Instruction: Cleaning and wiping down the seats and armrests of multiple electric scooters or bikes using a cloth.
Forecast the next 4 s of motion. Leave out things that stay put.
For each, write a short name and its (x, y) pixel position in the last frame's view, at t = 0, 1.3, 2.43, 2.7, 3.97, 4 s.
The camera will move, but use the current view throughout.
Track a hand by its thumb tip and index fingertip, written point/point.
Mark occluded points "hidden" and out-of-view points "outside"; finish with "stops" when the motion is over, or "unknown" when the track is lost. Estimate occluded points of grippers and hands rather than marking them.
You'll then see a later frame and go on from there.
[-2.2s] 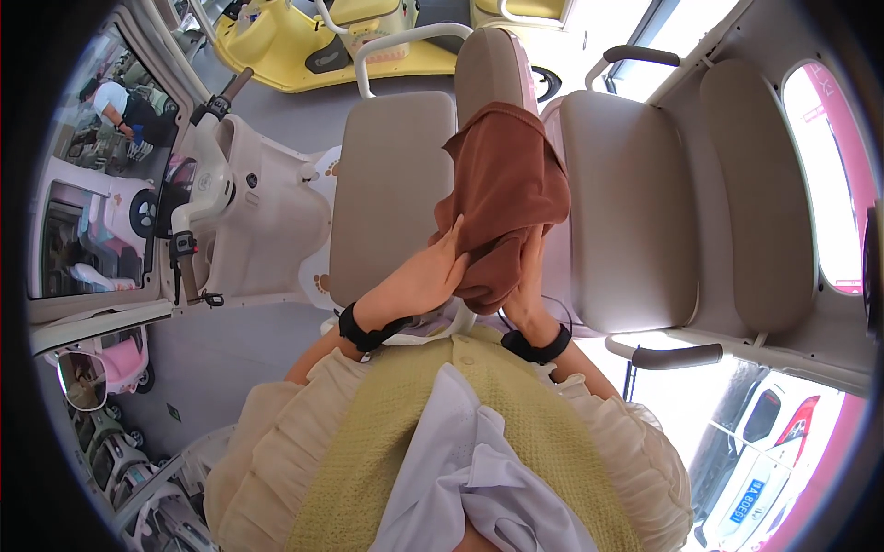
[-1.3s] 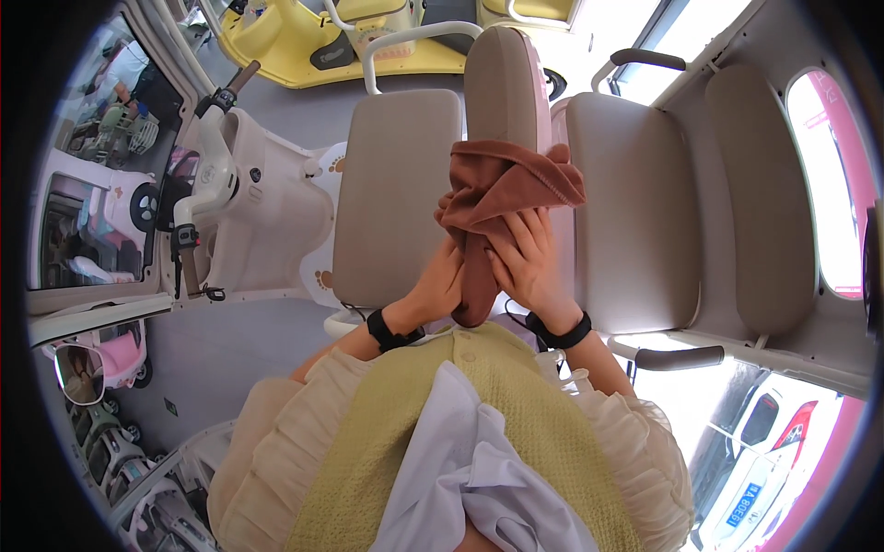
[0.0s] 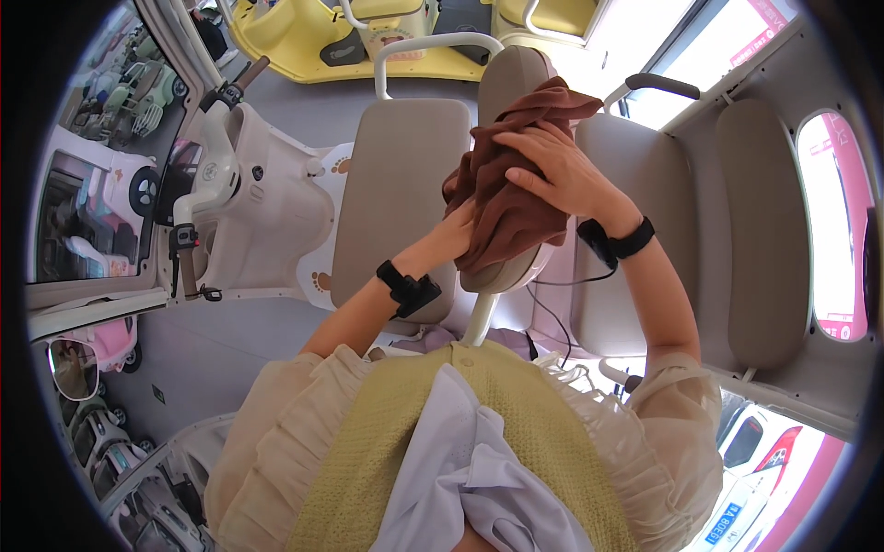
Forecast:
brown cleaning cloth: (511, 179) (513, 101) (504, 224) (503, 241) (518, 202) (518, 204)
left hand: (501, 225)/(506, 196) (528, 100)/(534, 86) (451, 296)/(464, 284) (477, 306)/(492, 282) (520, 194)/(531, 178) (517, 199)/(528, 182)
right hand: (516, 173)/(506, 148) (518, 78)/(507, 65) (514, 280)/(513, 260) (518, 296)/(515, 272) (555, 188)/(547, 181) (553, 192)/(543, 190)

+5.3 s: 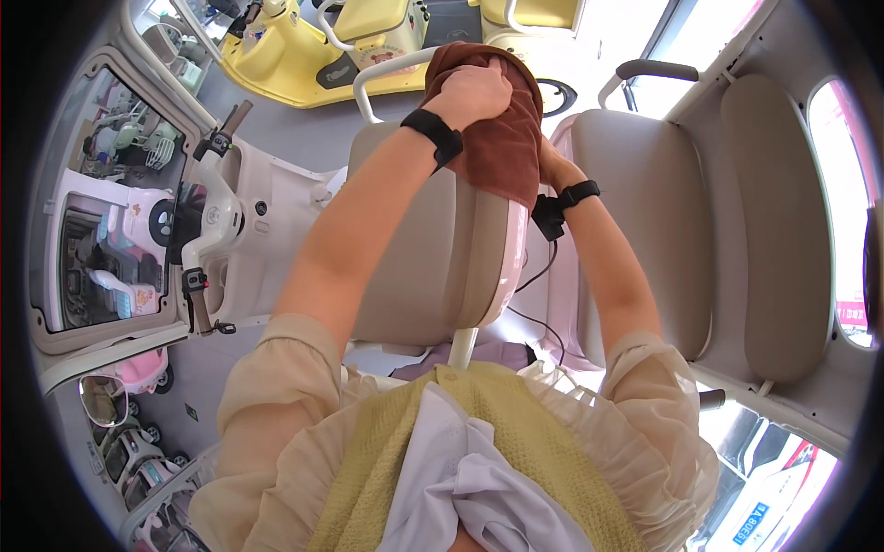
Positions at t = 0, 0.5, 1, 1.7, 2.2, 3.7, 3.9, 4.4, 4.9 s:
brown cleaning cloth: (495, 127) (503, 184) (497, 257) (489, 237) (501, 237) (513, 171) (508, 140) (506, 129) (498, 139)
left hand: (505, 88)/(497, 72) (497, 218)/(498, 185) (459, 293)/(463, 247) (459, 264)/(471, 245) (482, 237)/(490, 224) (499, 161)/(502, 148) (487, 127)/(492, 125) (468, 105)/(482, 109) (485, 148)/(492, 128)
right hand: (516, 117)/(502, 126) (517, 226)/(503, 223) (510, 296)/(517, 252) (503, 253)/(498, 228) (486, 191)/(480, 174) (502, 101)/(490, 103) (496, 77)/(484, 82) (492, 78)/(481, 67) (533, 120)/(511, 102)

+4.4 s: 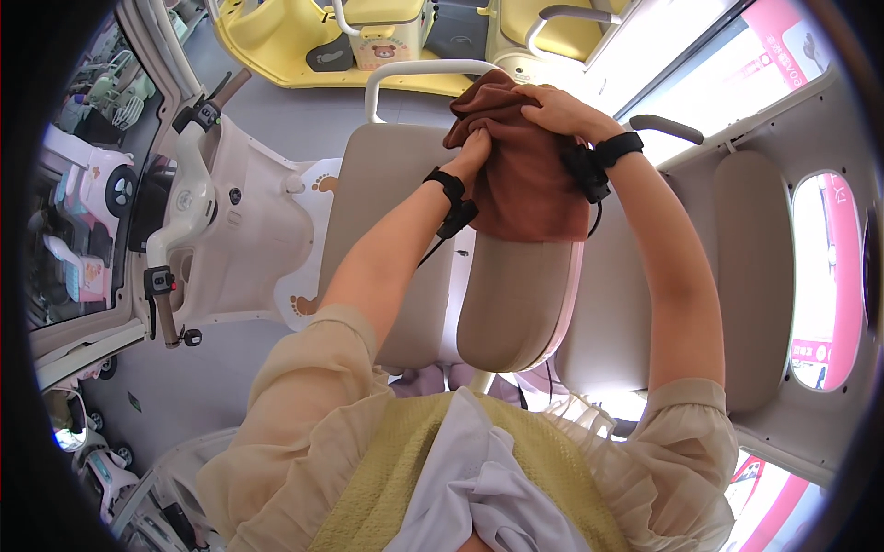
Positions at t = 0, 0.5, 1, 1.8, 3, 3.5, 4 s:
brown cleaning cloth: (522, 159) (528, 174) (529, 214) (505, 140) (522, 264) (512, 296) (501, 275)
left hand: (488, 125)/(496, 130) (514, 180)/(518, 159) (518, 217)/(541, 196) (536, 113)/(528, 103) (502, 286)/(496, 240) (470, 326)/(474, 292) (473, 315)/(478, 290)
right hand: (527, 107)/(516, 92) (571, 166)/(553, 143) (554, 256)/(564, 217) (546, 149)/(524, 144) (496, 316)/(521, 270) (500, 319)/(520, 283) (498, 299)/(497, 278)

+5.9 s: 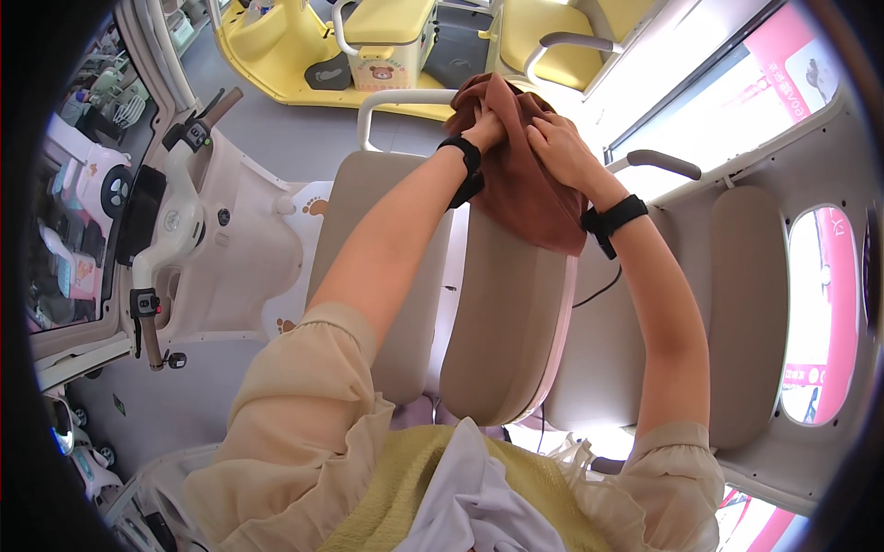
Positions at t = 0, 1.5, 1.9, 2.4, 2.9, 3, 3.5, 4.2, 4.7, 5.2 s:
brown cleaning cloth: (519, 163) (544, 199) (538, 276) (520, 314) (526, 288) (527, 300) (515, 346) (535, 316) (540, 276) (542, 207)
left hand: (538, 136)/(538, 113) (533, 163)/(539, 155) (510, 269)/(512, 271) (484, 321)/(495, 297) (529, 294)/(538, 250) (525, 317)/(538, 273) (484, 378)/(505, 351) (534, 339)/(553, 308) (566, 266)/(581, 227) (580, 183)/(577, 150)
right hand: (563, 142)/(562, 144) (592, 211)/(594, 209) (578, 323)/(574, 323) (556, 346)/(569, 313) (564, 295)/(587, 259) (555, 313)/(580, 278) (528, 373)/(549, 339) (556, 337)/(554, 306) (573, 253)/(571, 225) (572, 183)/(561, 174)

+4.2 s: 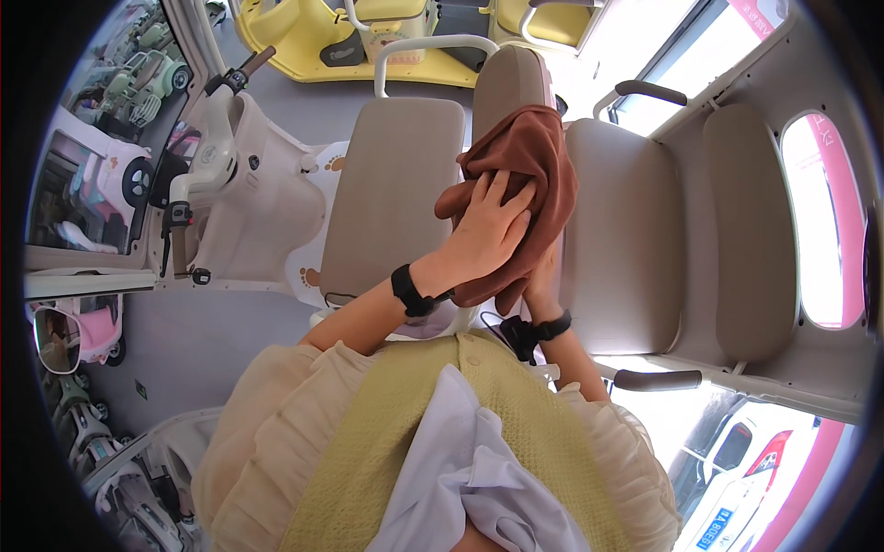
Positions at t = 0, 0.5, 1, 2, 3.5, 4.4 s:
brown cleaning cloth: (522, 196) (523, 166) (518, 117) (527, 161) (425, 320) (518, 134)
left hand: (523, 209)/(535, 176) (544, 150)/(550, 116) (547, 88)/(540, 65) (531, 180)/(536, 136) (392, 319)/(386, 317) (521, 116)/(515, 93)
right hand: (548, 219)/(542, 195) (549, 140)/(545, 122) (540, 90)/(531, 88) (522, 209)/(537, 180) (467, 326)/(463, 315) (536, 123)/(554, 89)

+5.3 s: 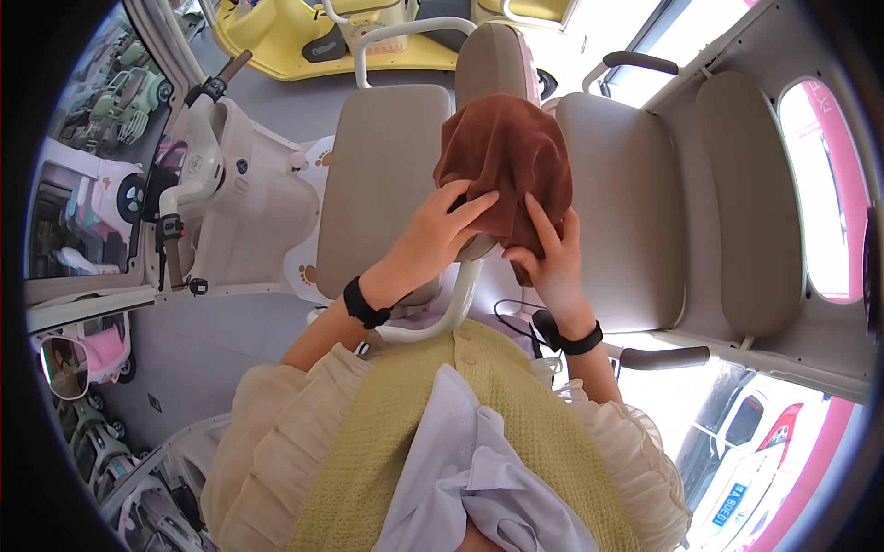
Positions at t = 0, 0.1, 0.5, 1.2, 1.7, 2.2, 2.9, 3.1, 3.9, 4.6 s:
brown cleaning cloth: (507, 172) (507, 183) (505, 230) (507, 136) (513, 93) (506, 106) (503, 170) (499, 165) (494, 118) (503, 129)
left hand: (480, 231)/(492, 197) (471, 240)/(482, 215) (419, 249)/(448, 209) (510, 129)/(500, 104) (508, 48)/(493, 29) (488, 111)/(493, 96) (495, 140)/(488, 115) (502, 113)/(489, 88) (480, 55)/(456, 52) (494, 134)/(495, 102)
right hand: (513, 245)/(543, 195) (512, 261)/(527, 212) (628, 260)/(631, 225) (539, 123)/(545, 108) (536, 57)/(531, 50) (545, 130)/(537, 109) (540, 163)/(542, 137) (536, 126)/(543, 105) (518, 52)/(512, 51) (522, 155)/(525, 130)

